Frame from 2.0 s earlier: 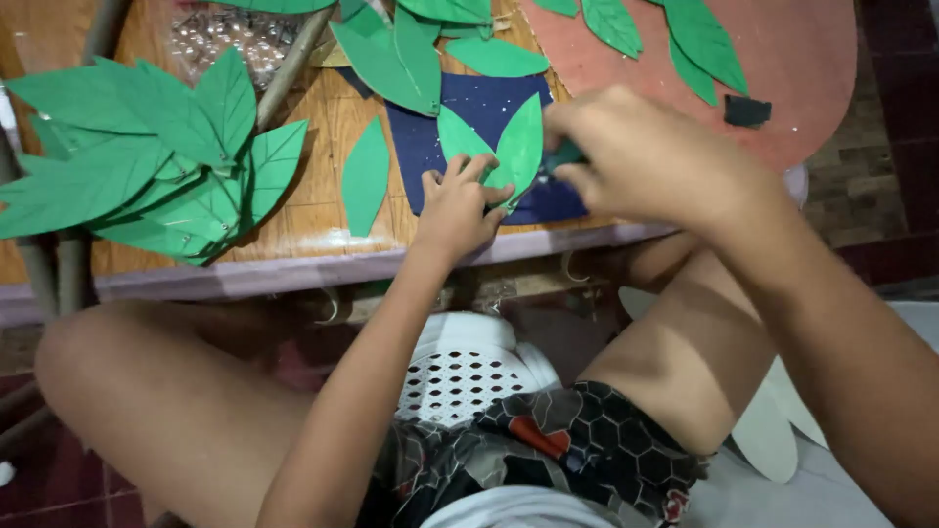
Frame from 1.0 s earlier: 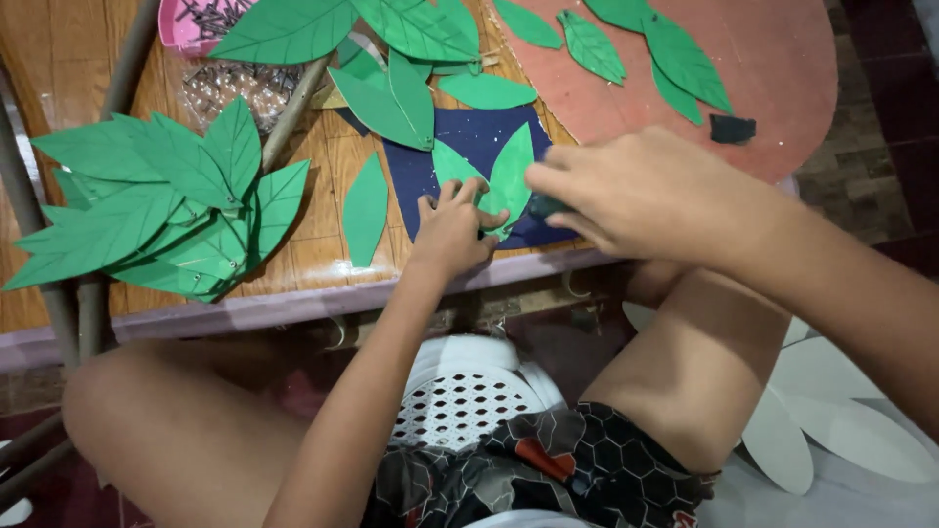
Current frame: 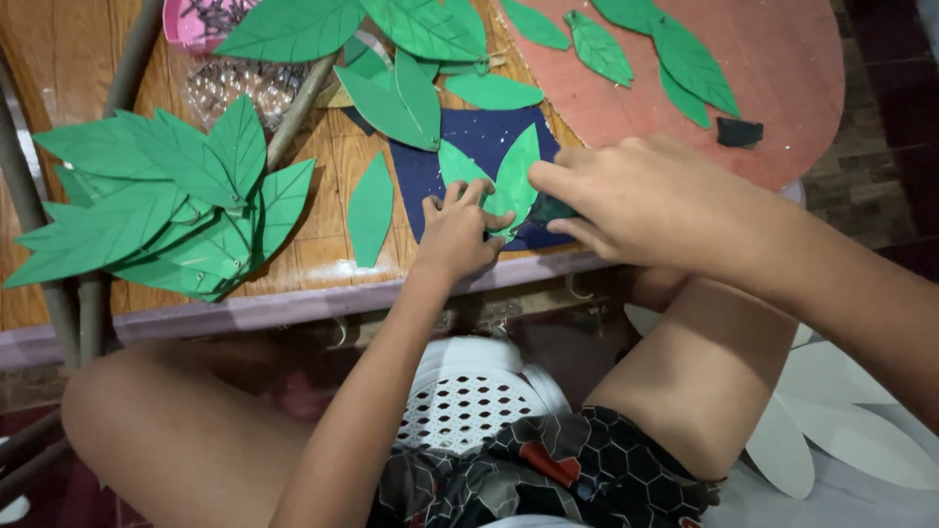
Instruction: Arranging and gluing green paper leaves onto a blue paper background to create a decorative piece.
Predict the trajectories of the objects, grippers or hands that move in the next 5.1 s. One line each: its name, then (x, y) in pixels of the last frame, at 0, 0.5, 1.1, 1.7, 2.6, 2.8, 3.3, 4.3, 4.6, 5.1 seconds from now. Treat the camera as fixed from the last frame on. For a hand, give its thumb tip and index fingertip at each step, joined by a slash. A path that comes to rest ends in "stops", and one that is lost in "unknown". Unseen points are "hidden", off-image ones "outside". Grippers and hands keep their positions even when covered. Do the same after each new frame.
green-handled screwdriver: (552, 210) (558, 215) (550, 218) (551, 223) (545, 229) (552, 219) (554, 217) (555, 223) stops
right hand: (559, 227)/(569, 197) (551, 249)/(567, 206) (543, 247)/(550, 205) (561, 242)/(560, 215) (530, 257)/(561, 218) (547, 237)/(552, 204) (585, 243)/(557, 208) (534, 243)/(577, 208) (526, 248)/(566, 213) (559, 252)/(562, 212)

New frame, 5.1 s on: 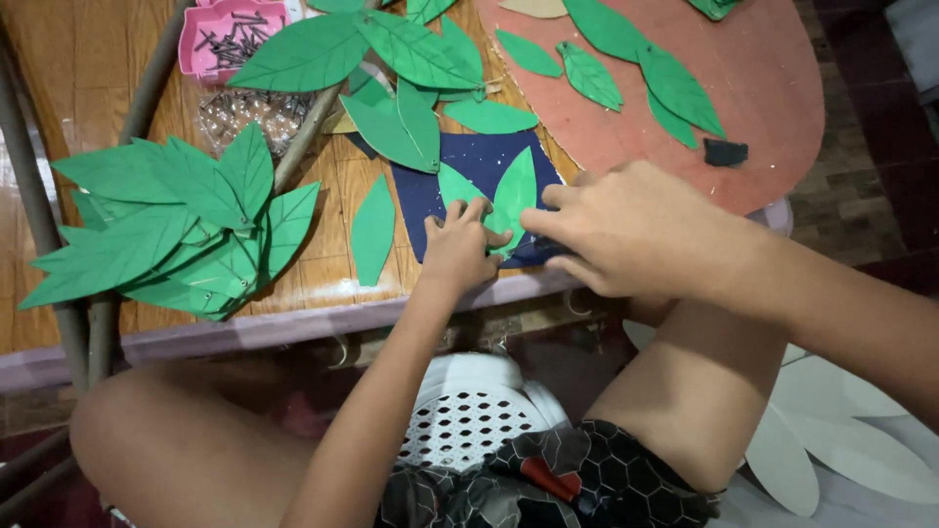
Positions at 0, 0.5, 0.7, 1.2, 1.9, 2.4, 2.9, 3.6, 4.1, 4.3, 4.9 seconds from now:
green-handled screwdriver: (552, 246) (540, 255) (528, 250) (545, 242) (548, 236) (534, 232) (530, 242) (531, 236) (532, 231) (527, 240) (550, 224)
right hand: (554, 268)/(556, 231) (571, 259)/(529, 246) (529, 269)/(524, 237) (575, 251)/(573, 239) (565, 245)/(571, 228) (550, 237)/(551, 219) (554, 243)/(552, 230) (568, 267)/(530, 231) (582, 240)/(559, 228) (534, 254)/(546, 231) (543, 242)/(548, 201)

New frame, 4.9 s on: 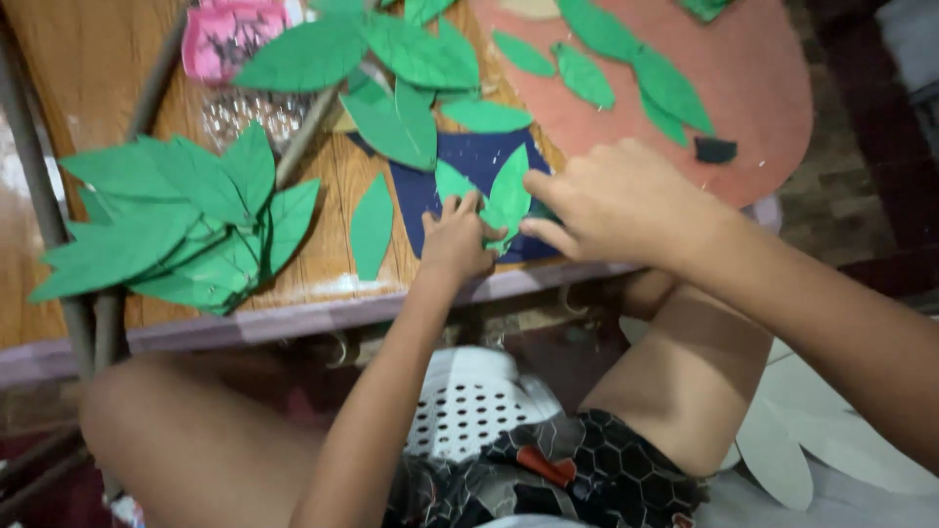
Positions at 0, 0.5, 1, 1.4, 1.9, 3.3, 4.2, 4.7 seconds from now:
green-handled screwdriver: (543, 216) (539, 229) (538, 216) (538, 227) (537, 221) (545, 214) (540, 207) (530, 237)
right hand: (536, 233)/(541, 194) (541, 261)/(531, 216) (551, 239)/(537, 203) (540, 245)/(539, 220) (525, 236)/(537, 206) (535, 227)/(539, 190) (525, 215)/(541, 194) (529, 244)/(534, 226)

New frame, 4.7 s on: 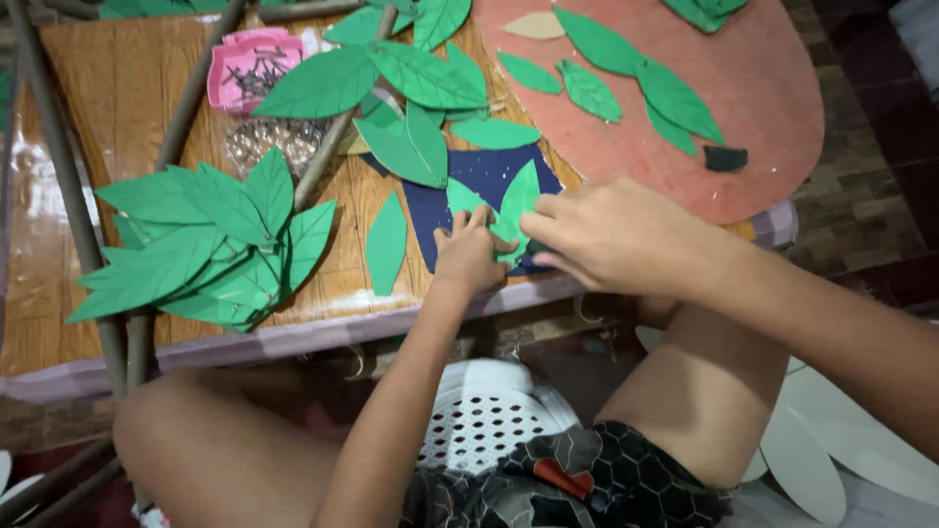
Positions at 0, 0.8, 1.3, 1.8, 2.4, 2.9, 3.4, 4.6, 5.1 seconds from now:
green-handled screwdriver: (538, 249) (554, 242) (547, 254) (552, 246) (545, 244) (551, 247) (543, 239) (557, 236) (547, 243)
right hand: (537, 257)/(543, 238) (569, 258)/(564, 236) (548, 277)/(543, 241) (568, 263)/(553, 241) (549, 258)/(541, 237) (554, 269)/(552, 237) (536, 268)/(539, 223) (550, 265)/(545, 213) (560, 260)/(550, 233)

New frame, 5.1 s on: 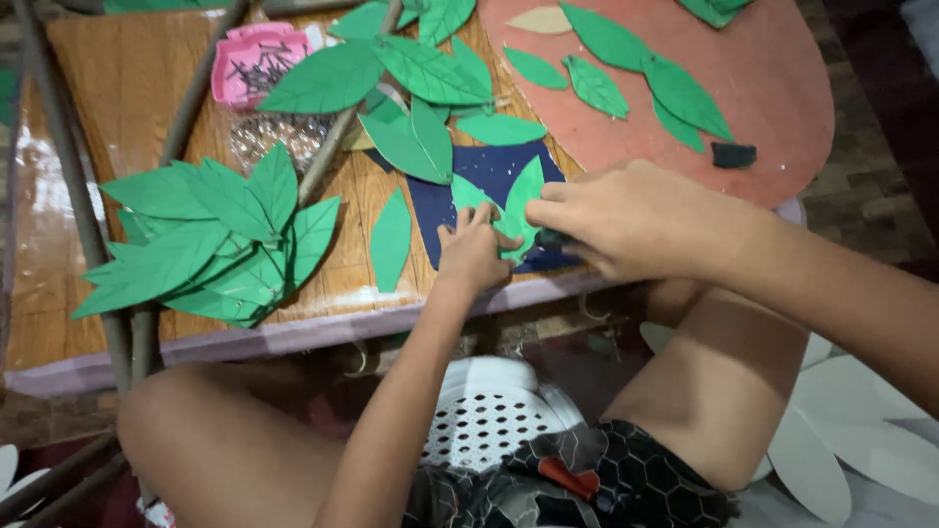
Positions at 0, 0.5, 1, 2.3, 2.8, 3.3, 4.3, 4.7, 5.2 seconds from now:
green-handled screwdriver: (553, 238) (550, 238) (562, 236) (558, 232) (554, 201) (568, 219) (563, 242) (555, 229) (561, 240)
right hand: (566, 255)/(557, 227) (546, 256)/(550, 220) (564, 264)/(561, 219) (543, 243)/(547, 221) (509, 181)/(529, 234) (566, 235)/(567, 211) (576, 259)/(577, 236) (555, 250)/(553, 221) (551, 260)/(567, 224)

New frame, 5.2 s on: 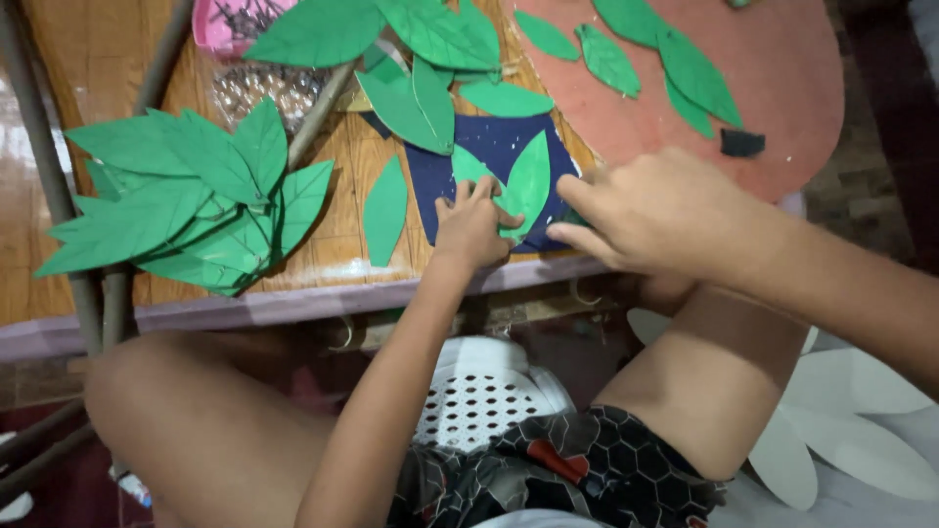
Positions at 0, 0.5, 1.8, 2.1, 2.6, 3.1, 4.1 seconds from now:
left hand: (509, 246)/(518, 226) (511, 245)/(517, 226) (511, 247)/(518, 224) (620, 316)/(578, 318) (607, 389)/(593, 386) (571, 344)/(570, 343) (505, 227)/(510, 226)
right hand: (560, 239)/(578, 202) (576, 261)/(568, 208) (561, 225)/(598, 201) (556, 219)/(587, 195) (535, 222)/(538, 198) (578, 237)/(557, 180) (549, 227)/(577, 198)

